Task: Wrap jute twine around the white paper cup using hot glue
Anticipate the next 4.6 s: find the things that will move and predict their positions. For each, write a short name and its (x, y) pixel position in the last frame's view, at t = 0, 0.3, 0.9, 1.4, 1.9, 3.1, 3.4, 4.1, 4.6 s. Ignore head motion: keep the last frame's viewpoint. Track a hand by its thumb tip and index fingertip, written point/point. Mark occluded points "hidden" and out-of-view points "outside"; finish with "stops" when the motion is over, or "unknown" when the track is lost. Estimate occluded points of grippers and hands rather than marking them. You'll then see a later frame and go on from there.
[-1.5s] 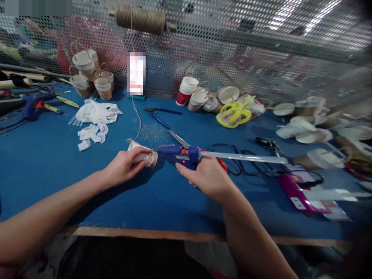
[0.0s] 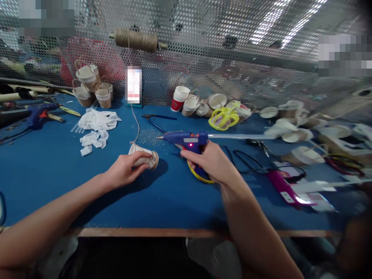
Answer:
white paper cup: (145, 157) (145, 157) (150, 168) (149, 168) (148, 169) (144, 161) (139, 151) stops
blue hot glue gun: (188, 140) (196, 129) (192, 137) stops
jute twine strand: (138, 130) (138, 130) (138, 136) (153, 130) (153, 131) (143, 130) (134, 124) (135, 122) (138, 126)
left hand: (147, 165)/(151, 157) (147, 164)/(151, 156) (152, 178)/(159, 173) (150, 171)/(154, 153) (151, 170)/(154, 154) (146, 162)/(146, 145) (142, 150)/(140, 140) (141, 157)/(142, 141) (136, 144)/(138, 131)
right hand: (179, 151)/(186, 153) (192, 134)/(193, 140) (147, 157)/(145, 158) (164, 141)/(165, 139) (164, 143)/(162, 139) (151, 157)/(149, 156) (161, 142)/(160, 149) (156, 148)/(155, 155) (151, 151)/(154, 156)

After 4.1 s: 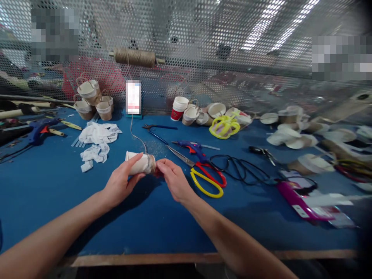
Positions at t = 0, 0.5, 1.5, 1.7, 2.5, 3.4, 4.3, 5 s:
white paper cup: (141, 163) (139, 164) (151, 182) (150, 180) (146, 181) stops
blue hot glue gun: (194, 147) (194, 147) (194, 147) (194, 147) (194, 142) (193, 174) (191, 177) (191, 177)
jute twine strand: (135, 136) (139, 139) (138, 149) stops
left hand: (142, 171)/(143, 155) (137, 160)/(138, 145) (154, 186)/(160, 171) (152, 184)/(155, 172) (145, 180)/(149, 173) stops
right hand: (157, 163)/(157, 169) (152, 167)/(155, 171) (158, 159)/(144, 169) (167, 153)/(153, 160) (189, 146)/(192, 142) (183, 186)/(200, 197) (185, 188)/(186, 193) (186, 187)/(196, 198)

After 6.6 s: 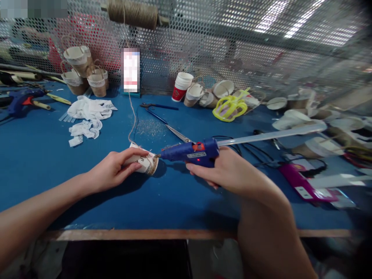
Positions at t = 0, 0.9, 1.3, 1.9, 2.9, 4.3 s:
right hand: (184, 165)/(201, 179) (187, 168)/(210, 178) (187, 168)/(199, 176) (187, 168)/(199, 176) (186, 165)/(195, 175) (186, 166)/(198, 177)

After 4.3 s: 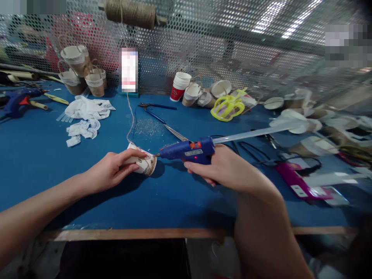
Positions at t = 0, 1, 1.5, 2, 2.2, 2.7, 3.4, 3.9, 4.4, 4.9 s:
white paper cup: (142, 160) (142, 155) (143, 154) (141, 162) (141, 162) (141, 165) (142, 169) stops
blue hot glue gun: (192, 150) (195, 125) (190, 133) stops
jute twine strand: (133, 122) (128, 120) (127, 118) (143, 119) (144, 120) (151, 118) (152, 120) (150, 123) (148, 126) (145, 127)
left hand: (138, 165)/(147, 157) (137, 158)/(146, 148) (138, 161)/(148, 148) (139, 161)/(145, 149) (139, 159)/(144, 147) (140, 162)/(146, 150) (140, 165)/(148, 153) (137, 171)/(150, 159) (136, 173)/(149, 160) (137, 165)/(145, 153)
right hand: (183, 166)/(196, 177) (188, 129)/(190, 136) (176, 122)/(179, 128) (149, 137)/(151, 140) (158, 139)/(155, 141) (158, 143)/(156, 138) (156, 144)/(154, 140) (154, 149)/(152, 145) (152, 151)/(149, 147) (149, 151)/(148, 149)

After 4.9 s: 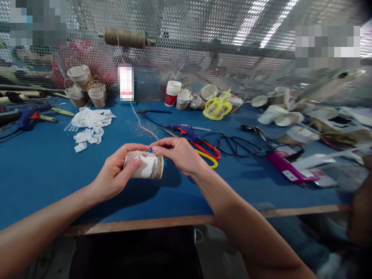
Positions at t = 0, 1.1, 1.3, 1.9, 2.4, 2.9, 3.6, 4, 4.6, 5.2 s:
white paper cup: (144, 165) (144, 150) (140, 155) (142, 162) (141, 165) (142, 166) (141, 165) (141, 166) (141, 168) (136, 159)
jute twine strand: (145, 129) (143, 130) (137, 130) (139, 131) (139, 130) (139, 132) (139, 131) (139, 132) (139, 133) (133, 133)
left hand: (142, 159)/(147, 150) (142, 164)/(148, 145) (143, 156)/(145, 143) (146, 162)/(148, 153) (147, 161)/(147, 151) (147, 163)/(149, 153) (147, 162)/(147, 152) (147, 162)/(148, 153) (147, 159)/(147, 150) (135, 146)/(137, 143)
right hand: (150, 149)/(149, 148) (155, 141)/(161, 151) (149, 149)/(156, 155) (150, 150)/(153, 152) (151, 150)/(157, 152) (149, 151)/(154, 154) (150, 149)/(155, 153) (148, 152)/(153, 154) (148, 152)/(152, 155) (152, 144)/(154, 150)

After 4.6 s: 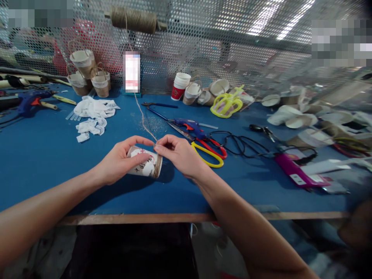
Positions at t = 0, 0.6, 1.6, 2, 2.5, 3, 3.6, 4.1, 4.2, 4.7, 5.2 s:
white paper cup: (145, 163) (140, 153) (138, 152) (139, 152) (139, 150) (146, 152) (150, 164) (147, 159) (147, 159) (145, 158) (146, 152)
blue hot glue gun: (191, 126) (191, 126) (191, 126) (191, 126) (191, 126) (191, 126) (191, 126) (191, 125) (189, 126) (204, 109) (192, 137)
jute twine strand: (144, 126) (137, 126) (136, 122) (136, 121) (137, 121) (141, 120) (139, 120) (135, 117) stops
left hand: (153, 154)/(152, 145) (139, 139)/(142, 136) (139, 141)/(142, 135) (142, 140)/(142, 135) (142, 140)/(142, 135) (149, 154)/(153, 140) (152, 157)/(154, 154) (146, 151)/(149, 152) (146, 151)/(150, 152) (145, 150)/(147, 150) (145, 149)/(146, 147)
right hand: (153, 147)/(157, 149) (158, 139)/(159, 145) (154, 153)/(155, 156) (154, 153)/(155, 155) (154, 152)/(155, 155) (162, 135)/(155, 139) (147, 152)/(147, 145) (193, 125)/(198, 126) (192, 130)/(198, 130) (197, 124)/(202, 126) (183, 148)/(185, 151)

